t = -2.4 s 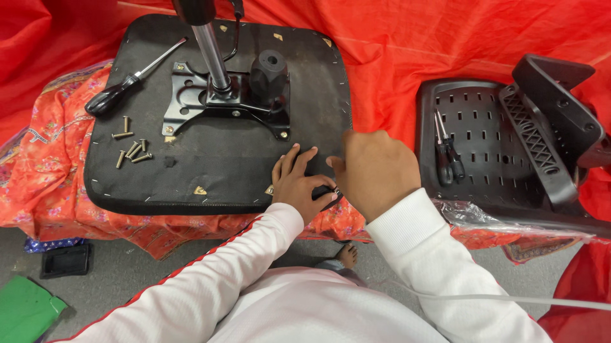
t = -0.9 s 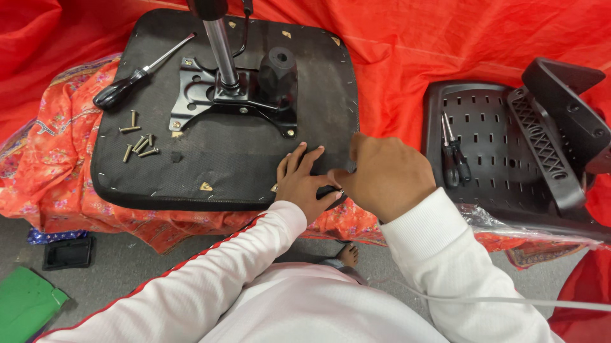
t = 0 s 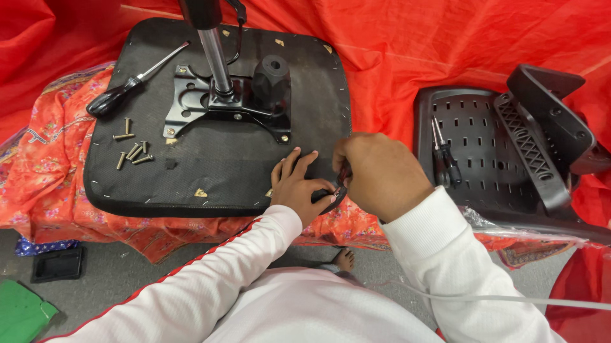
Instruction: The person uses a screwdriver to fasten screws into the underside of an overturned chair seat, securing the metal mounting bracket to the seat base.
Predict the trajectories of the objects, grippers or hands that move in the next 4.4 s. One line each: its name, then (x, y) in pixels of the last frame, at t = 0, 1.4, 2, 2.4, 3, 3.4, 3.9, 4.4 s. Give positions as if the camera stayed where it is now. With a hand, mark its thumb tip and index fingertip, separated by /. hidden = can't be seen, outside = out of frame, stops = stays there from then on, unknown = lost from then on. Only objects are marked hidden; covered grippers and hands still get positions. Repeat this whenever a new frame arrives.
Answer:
black and red screwdriver: (344, 177) (352, 185) (350, 185) (344, 185) (344, 181) (343, 185) (343, 189) (353, 181)
left hand: (331, 200)/(330, 195) (332, 203)/(331, 196) (330, 204)/(330, 196) (328, 204)/(327, 197) (329, 204)/(327, 197) (330, 203)/(327, 197) (332, 206)/(328, 176) (332, 205)/(327, 174)
right hand: (352, 175)/(344, 168) (353, 179)/(364, 162) (358, 181)/(358, 177) (357, 182)/(347, 179) (344, 183)/(349, 173) (331, 169)/(358, 157) (339, 158)/(365, 156) (354, 169)/(376, 166)

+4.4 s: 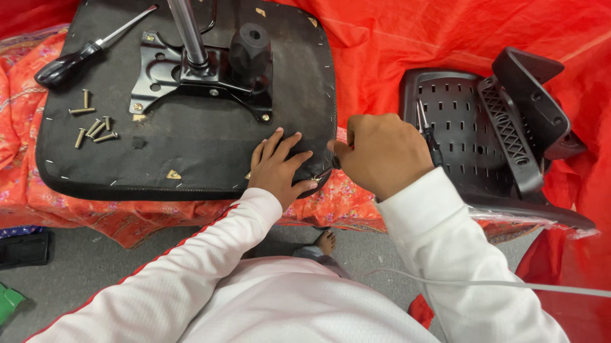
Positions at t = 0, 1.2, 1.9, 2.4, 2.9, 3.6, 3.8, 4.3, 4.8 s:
black and red screwdriver: (335, 162) (330, 163) (330, 164) (333, 165) (336, 166) (338, 161) (327, 175) stops
left hand: (314, 187)/(309, 155) (311, 185)/(313, 170) (311, 185)/(309, 179) stops
right hand: (336, 150)/(359, 147) (336, 163)/(341, 153) (345, 156)/(339, 154) (337, 156)/(344, 147) (347, 166)/(337, 165) (341, 165)/(347, 154) (330, 150)/(353, 153) (326, 142)/(350, 145) (327, 136)/(352, 141)

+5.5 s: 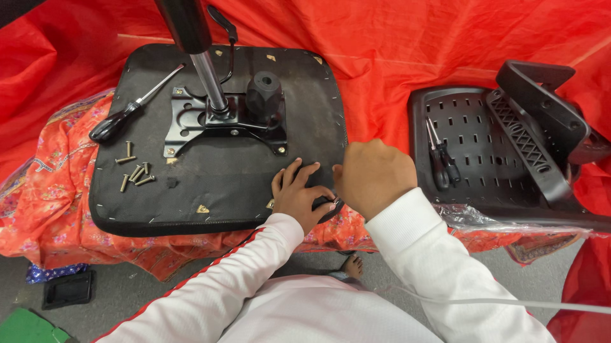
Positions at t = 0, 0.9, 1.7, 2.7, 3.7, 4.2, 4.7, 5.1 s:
black and red screwdriver: hidden (348, 158) (415, 47) (345, 80) (368, 32) (358, 27) (357, 14) (349, 11)
silver screw: (145, 181) (144, 180) hidden (326, 105) (324, 42) stops
left hand: (331, 208)/(329, 202) (151, 182)/(149, 172) (236, 176)/(233, 172) (310, 121)/(313, 110) (311, 54)/(316, 48) (315, 56)/(321, 50) (316, 64)/(316, 53) (321, 62)/(318, 54)
right hand: (337, 171)/(360, 170) (335, 163)/(353, 157) (448, 2)/outside (349, 57)/(349, 52) (372, 36)/(379, 24) (362, 26)/(368, 12) (359, 12)/outside (352, 3)/outside

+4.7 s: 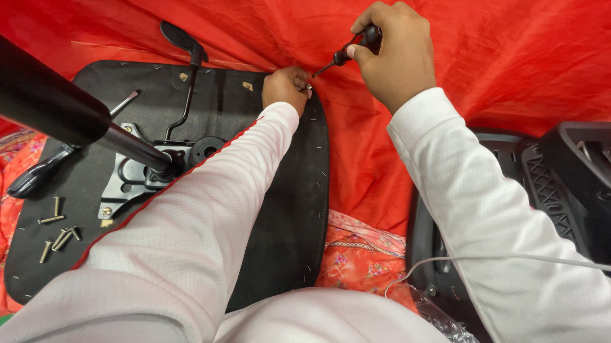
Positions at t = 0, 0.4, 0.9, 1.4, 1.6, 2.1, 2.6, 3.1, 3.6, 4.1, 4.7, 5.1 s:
black and red screwdriver: (346, 53) (337, 48) (328, 46) (319, 46) (318, 43) (320, 39) (315, 43) (317, 41) (316, 42) (315, 38) (339, 50) (355, 146)
left hand: (307, 91)/(308, 78) (314, 89)/(311, 79) (319, 85)/(311, 83) (319, 82)/(309, 85) (319, 81)/(308, 85) (317, 85)/(308, 84) (307, 85)/(308, 79) (317, 84)/(312, 79) (312, 84)/(309, 79) (312, 84)/(310, 78) (306, 85)/(309, 77) (308, 89)/(310, 78)
right hand: (349, 50)/(361, 32) (343, 37)/(348, 20) (328, 30)/(338, 16) (312, 26)/(325, 22) (318, 23)/(322, 10) (310, 13)/(334, 13) (312, 28)/(317, 12) (307, 24)/(326, 16) (309, 28)/(324, 16) (307, 13)/(320, 13) (345, 25)/(365, 31) (377, 133)/(379, 143)

